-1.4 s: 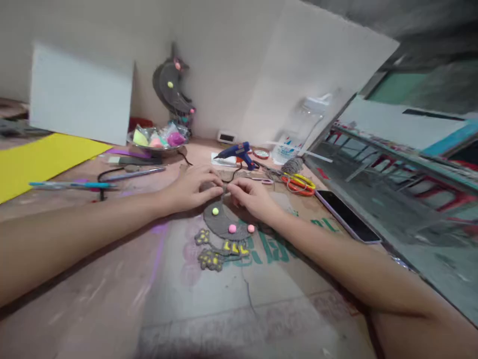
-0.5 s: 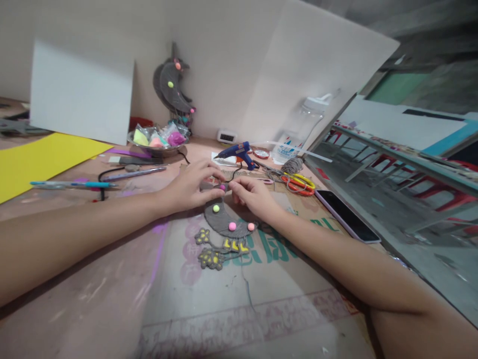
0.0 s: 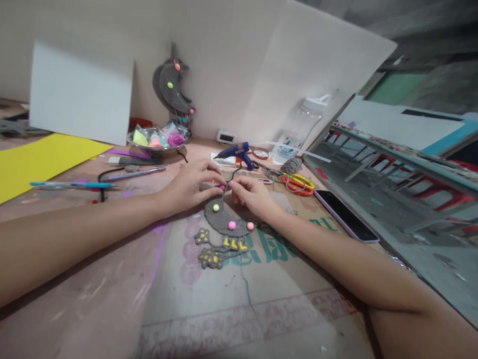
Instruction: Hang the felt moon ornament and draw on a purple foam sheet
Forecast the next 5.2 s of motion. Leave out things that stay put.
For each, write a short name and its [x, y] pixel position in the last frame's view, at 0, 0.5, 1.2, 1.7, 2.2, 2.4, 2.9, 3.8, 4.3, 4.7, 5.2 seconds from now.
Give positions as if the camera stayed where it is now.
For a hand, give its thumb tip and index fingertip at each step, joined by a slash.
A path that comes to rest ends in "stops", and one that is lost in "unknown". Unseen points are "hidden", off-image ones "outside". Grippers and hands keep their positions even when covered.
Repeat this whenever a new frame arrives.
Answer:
gray felt moon ornament: [220, 216] [220, 217] [219, 216] [219, 217] [220, 217] [220, 217] [222, 206] stops
left hand: [224, 189]/[224, 186] [224, 188]/[224, 187] [224, 188]/[225, 187] [224, 188]/[223, 187] [223, 189]/[224, 186] [223, 188]/[223, 186] [221, 179]/[216, 189] [217, 177]/[209, 188] [210, 162]/[206, 174] [202, 150]/[194, 157] [135, 79]/[142, 66]
right hand: [227, 183]/[233, 193] [226, 182]/[232, 194] [227, 182]/[233, 193] [227, 182]/[233, 193] [227, 182]/[232, 193] [228, 182]/[233, 193] [236, 172]/[237, 184] stops

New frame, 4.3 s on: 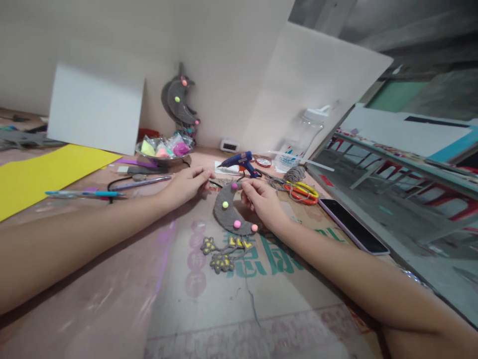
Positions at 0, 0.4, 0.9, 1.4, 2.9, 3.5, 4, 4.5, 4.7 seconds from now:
gray felt moon ornament: [226, 214] [228, 214] [228, 217] [228, 219] [188, 188] [165, 160] [151, 149] [159, 157] [172, 155]
left hand: [214, 172]/[210, 183] [208, 161]/[199, 167] [147, 97]/[153, 85] [180, 148]/[178, 152] [207, 132]/[214, 132] [178, 86]/[183, 79] [173, 74]/[172, 67] [186, 86]/[189, 80] [187, 61]/[193, 58]
right hand: [241, 180]/[242, 192] [240, 180]/[243, 194] [238, 182]/[241, 195] [236, 182]/[239, 194] [214, 142]/[212, 147] [173, 97]/[181, 114] [154, 97]/[166, 110] [164, 106]/[178, 119] [180, 97]/[197, 114]

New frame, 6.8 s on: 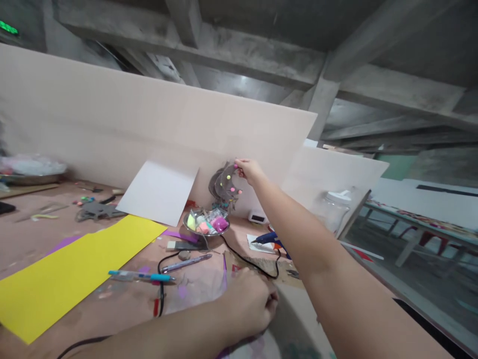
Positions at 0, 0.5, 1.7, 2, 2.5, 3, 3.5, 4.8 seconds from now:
small yellow scrap: [349, 325] [349, 325] [349, 325] [349, 325] outside hidden hidden [158, 243]
left hand: [272, 307]/[275, 307] [272, 306]/[274, 306] [279, 307]/[276, 310] outside/[311, 289] outside [275, 320]/[248, 312] [214, 246]/[212, 236] [234, 204]/[229, 203]
right hand: [234, 159]/[233, 163] [226, 154]/[227, 158] [281, 171]/[283, 169] [318, 162]/[316, 159] [339, 176]/[343, 172] [298, 208]/[302, 209] [279, 301]/[270, 305] [275, 309]/[264, 311]

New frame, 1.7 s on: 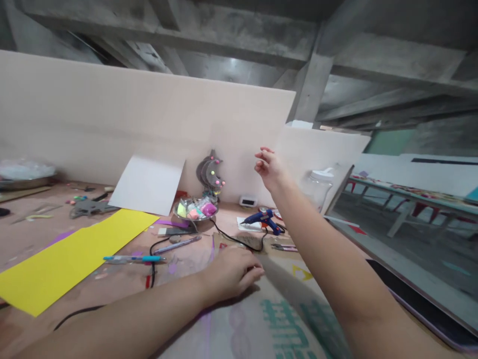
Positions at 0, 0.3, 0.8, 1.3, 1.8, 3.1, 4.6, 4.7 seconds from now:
small yellow scrap: [302, 272] [302, 272] [332, 323] hidden hidden [146, 227] stops
left hand: [259, 271]/[258, 274] [304, 315]/[287, 254] [313, 315]/[323, 326] [233, 270]/[218, 270] [203, 227]/[202, 219] [223, 189]/[219, 189] [217, 199]/[214, 197] [218, 199]/[215, 196]
right hand: [261, 152]/[262, 149] [293, 139]/[291, 136] [313, 150]/[317, 147] [264, 181]/[265, 180] [260, 267]/[253, 271] [257, 273]/[248, 276] stops

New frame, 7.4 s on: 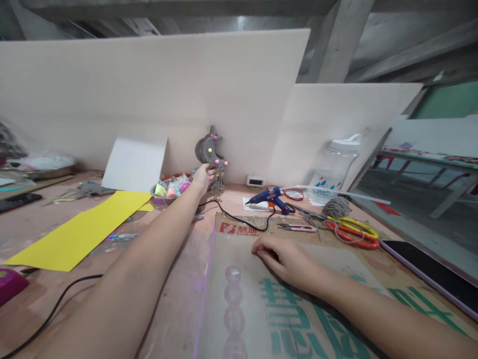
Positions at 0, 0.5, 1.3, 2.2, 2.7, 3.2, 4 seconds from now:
left hand: [216, 160]/[217, 162] [225, 174]/[227, 177] [223, 175]/[222, 177] [211, 209]/[206, 207] [205, 179]/[201, 174] [220, 174]/[216, 170] [224, 205]/[222, 202]
right hand: [261, 251]/[255, 255] [262, 251]/[254, 255] [261, 252]/[253, 254] [271, 258]/[263, 258] [274, 257]/[266, 257] stops

